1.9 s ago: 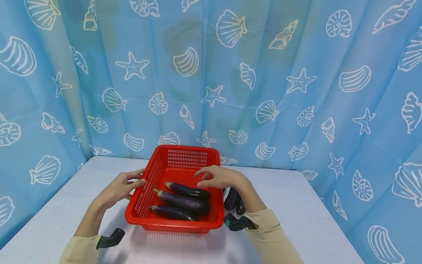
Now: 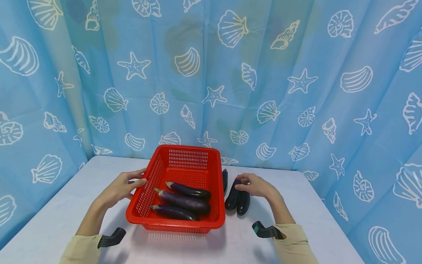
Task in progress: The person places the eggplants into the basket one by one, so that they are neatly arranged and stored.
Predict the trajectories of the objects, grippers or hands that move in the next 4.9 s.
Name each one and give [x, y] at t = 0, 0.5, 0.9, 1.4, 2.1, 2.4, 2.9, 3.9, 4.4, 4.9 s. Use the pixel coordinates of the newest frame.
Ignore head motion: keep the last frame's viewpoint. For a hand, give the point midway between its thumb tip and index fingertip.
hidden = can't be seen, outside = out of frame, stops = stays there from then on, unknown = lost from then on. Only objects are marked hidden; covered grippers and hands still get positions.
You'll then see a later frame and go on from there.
dark purple eggplant: [243, 199] [243, 199] [243, 198] [243, 198] [247, 198] [247, 198] [249, 199] [253, 198] [254, 197] [256, 195]
right hand: [238, 181] [244, 183] [245, 186] [245, 187] [248, 187] [250, 190] [252, 190] [255, 192] [257, 191] [259, 188]

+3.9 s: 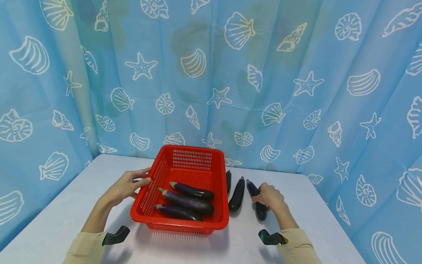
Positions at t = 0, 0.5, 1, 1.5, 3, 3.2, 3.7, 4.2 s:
dark purple eggplant: [257, 199] [259, 199] [262, 197] [261, 192] [251, 177] [245, 176] [230, 174] [216, 172]
right hand: [259, 194] [261, 193] [262, 190] [261, 186] [248, 172] [243, 172] [229, 171] [218, 170]

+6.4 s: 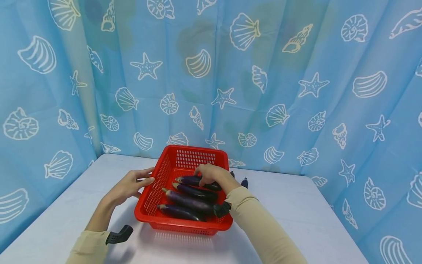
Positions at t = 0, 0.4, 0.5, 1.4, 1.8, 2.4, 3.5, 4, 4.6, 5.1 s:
long dark purple eggplant: [245, 184] [245, 184] [245, 184] [245, 184] [245, 184] [245, 184] [245, 184] [245, 184] [245, 184] [249, 202]
right hand: [201, 179] [200, 181] [200, 181] [205, 181] [206, 182] [208, 181] [218, 169] [242, 178] [248, 189] [244, 192]

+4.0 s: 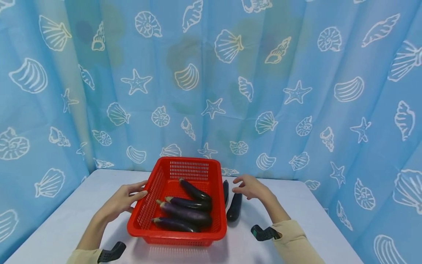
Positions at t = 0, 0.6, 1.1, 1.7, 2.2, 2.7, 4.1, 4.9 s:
long dark purple eggplant: [235, 205] [235, 205] [227, 205] [227, 204] [232, 205] [236, 206] [242, 200] [241, 195]
right hand: [235, 185] [241, 196] [237, 199] [237, 199] [240, 199] [243, 200] [247, 194] [248, 187]

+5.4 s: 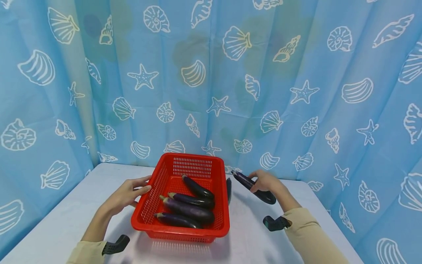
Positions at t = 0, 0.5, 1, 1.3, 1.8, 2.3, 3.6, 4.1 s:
long dark purple eggplant: [255, 188] [249, 181] [237, 175] [228, 173] [215, 174] [203, 174] [194, 191] [194, 191]
right hand: [251, 182] [245, 176] [233, 170] [226, 170] [214, 170] [203, 171] [197, 188] [202, 187]

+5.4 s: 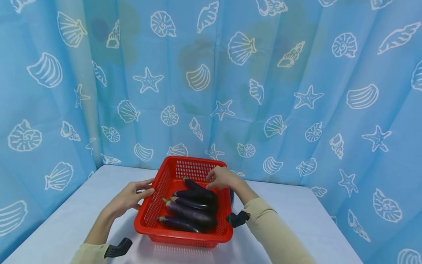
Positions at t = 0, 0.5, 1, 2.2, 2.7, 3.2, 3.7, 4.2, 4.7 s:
dark purple eggplant: [232, 196] [232, 196] [232, 196] [232, 197] [233, 200] [237, 203] [241, 203] [248, 203] [250, 193]
right hand: [210, 181] [224, 174] [234, 180] [233, 191] [235, 192] [240, 195] [244, 195] [248, 194] [249, 185]

